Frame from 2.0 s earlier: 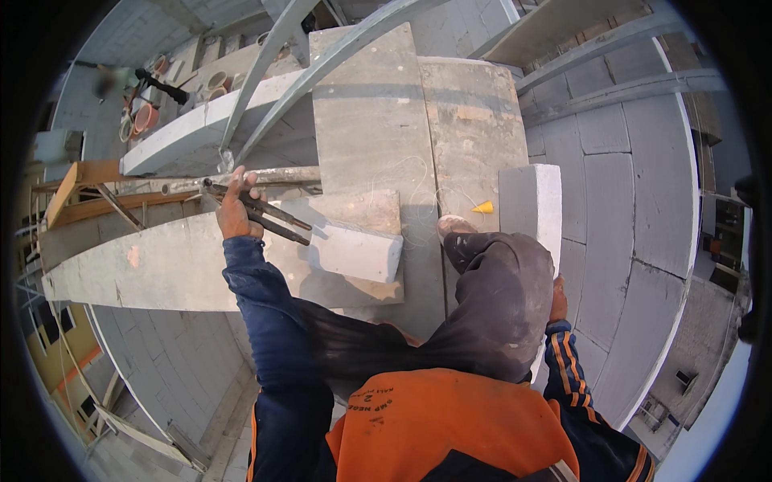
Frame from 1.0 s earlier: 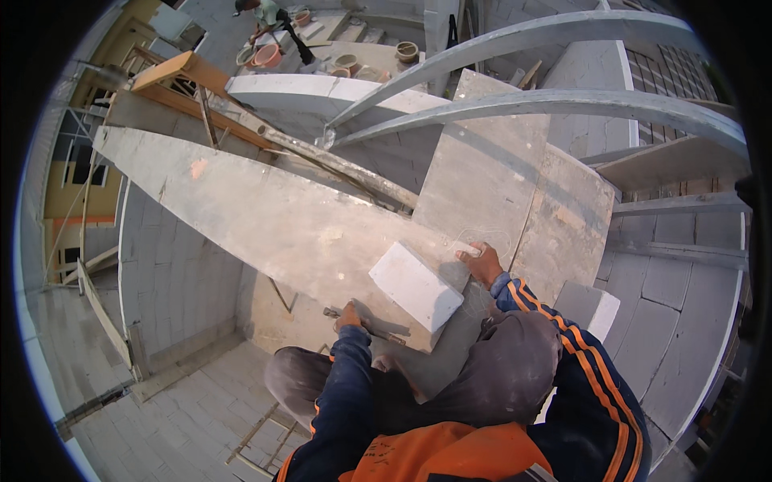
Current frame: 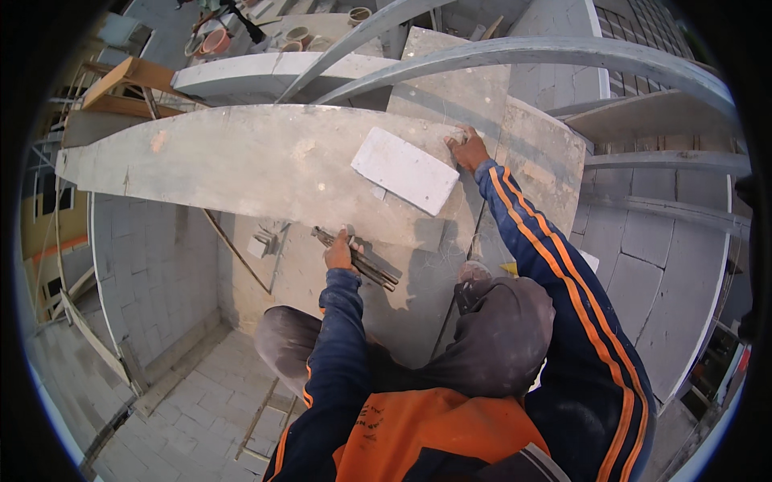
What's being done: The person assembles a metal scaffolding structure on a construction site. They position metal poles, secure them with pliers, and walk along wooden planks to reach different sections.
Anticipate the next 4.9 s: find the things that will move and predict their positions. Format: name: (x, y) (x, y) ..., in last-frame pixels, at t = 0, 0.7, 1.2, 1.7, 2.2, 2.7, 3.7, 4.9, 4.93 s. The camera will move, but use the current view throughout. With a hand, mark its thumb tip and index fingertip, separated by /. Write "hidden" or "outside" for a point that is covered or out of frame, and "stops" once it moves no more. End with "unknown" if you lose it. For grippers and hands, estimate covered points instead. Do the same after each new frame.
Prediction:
metal pincer pliers: (355, 255) (372, 260) (360, 351) (393, 396) outside hidden hidden hidden hidden
long wooden plank: (265, 163) (196, 156) stops
yellow plumb bob with string: (509, 268) hidden hidden (528, 253) hidden hidden hidden hidden hidden
left hand: (342, 227)/(347, 231) (366, 231)/(368, 229) (381, 328)/(384, 319) (409, 371)/(414, 354) outside unknown
right hand: (445, 139)/(458, 128) (507, 254)/(513, 256) (498, 273)/(507, 258) (530, 242)/(522, 250) outside unknown

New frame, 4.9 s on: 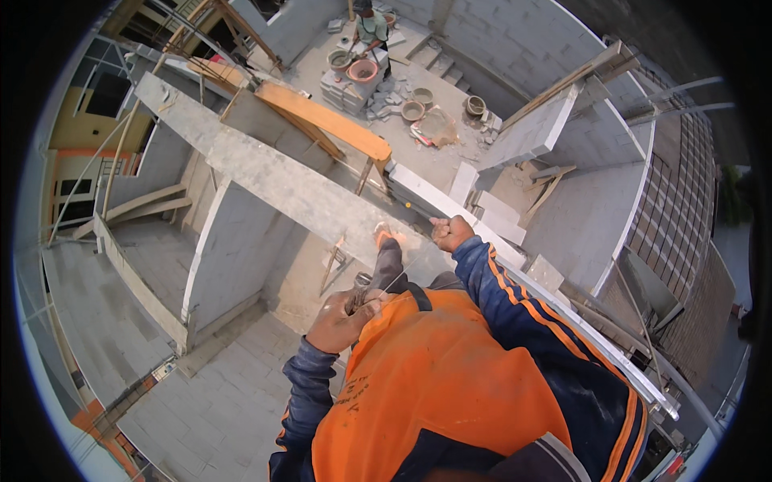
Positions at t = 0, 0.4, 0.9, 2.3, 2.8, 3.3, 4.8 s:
metal pincer pliers: (357, 296) (364, 250) (352, 205) (264, 171) (354, 207) (487, 215) (338, 162)
left hand: (381, 311)/(377, 313) (381, 241)/(387, 247) (367, 176)/(373, 179) (280, 169)/(280, 151) (345, 182)/(354, 184) (378, 261)/(368, 242) (345, 178)/(340, 163)
right hand: (443, 222)/(433, 218) (424, 215)/(417, 212) (410, 255)/(409, 251) (454, 224)/(457, 221) (377, 247)/(383, 196) (480, 223)/(477, 216) (325, 159)/(332, 143)

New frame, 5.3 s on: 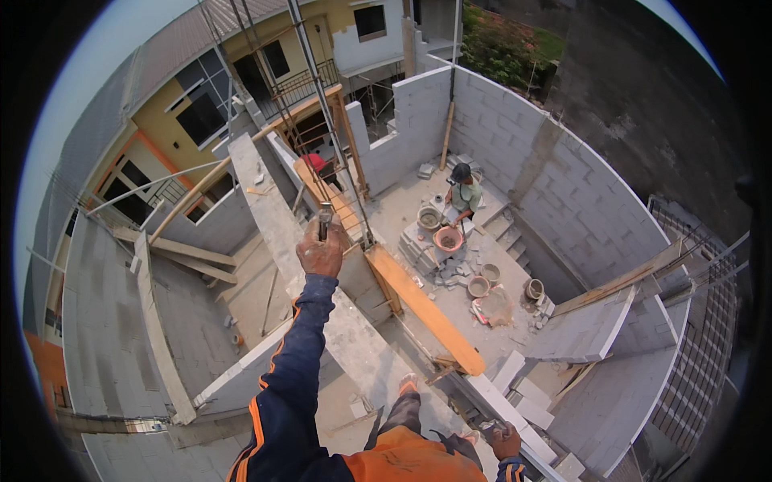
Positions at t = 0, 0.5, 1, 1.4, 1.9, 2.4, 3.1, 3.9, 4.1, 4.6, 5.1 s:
metal pincer pliers: (323, 224) (281, 117) hidden hidden hidden hidden hidden hidden hidden hidden hidden
left hand: (335, 220)/(327, 218) (286, 106)/(277, 114) (309, 150)/(288, 152) (336, 440)/(339, 438) (351, 464)/(354, 461) (388, 420)/(381, 425) (404, 446)/(401, 433) outside outside outside (457, 431)/(458, 423)
right hand: (494, 432)/(505, 425) (487, 472)/(493, 472) outside outside outside outside outside outside outside outside (505, 463)/(507, 461)

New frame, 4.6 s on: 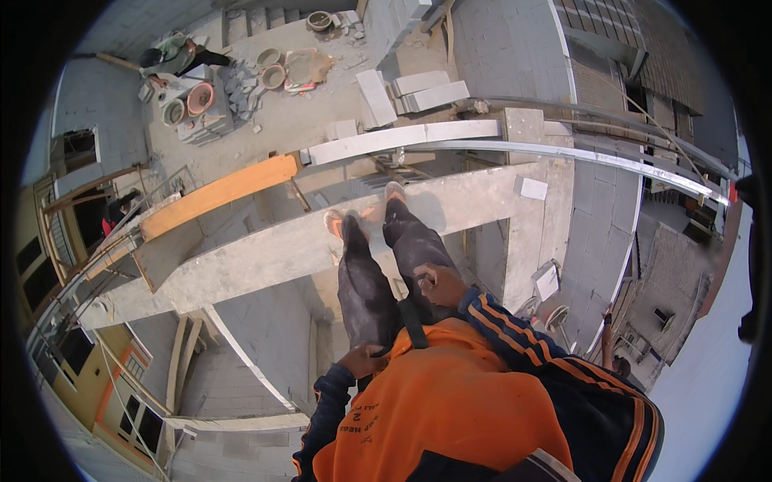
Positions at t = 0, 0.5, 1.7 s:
left hand: (389, 361)/(388, 358) (332, 250)/(326, 240) (275, 166)/(267, 154)
right hand: (422, 280)/(419, 270) (430, 205)/(431, 198) (421, 187)/(440, 180)

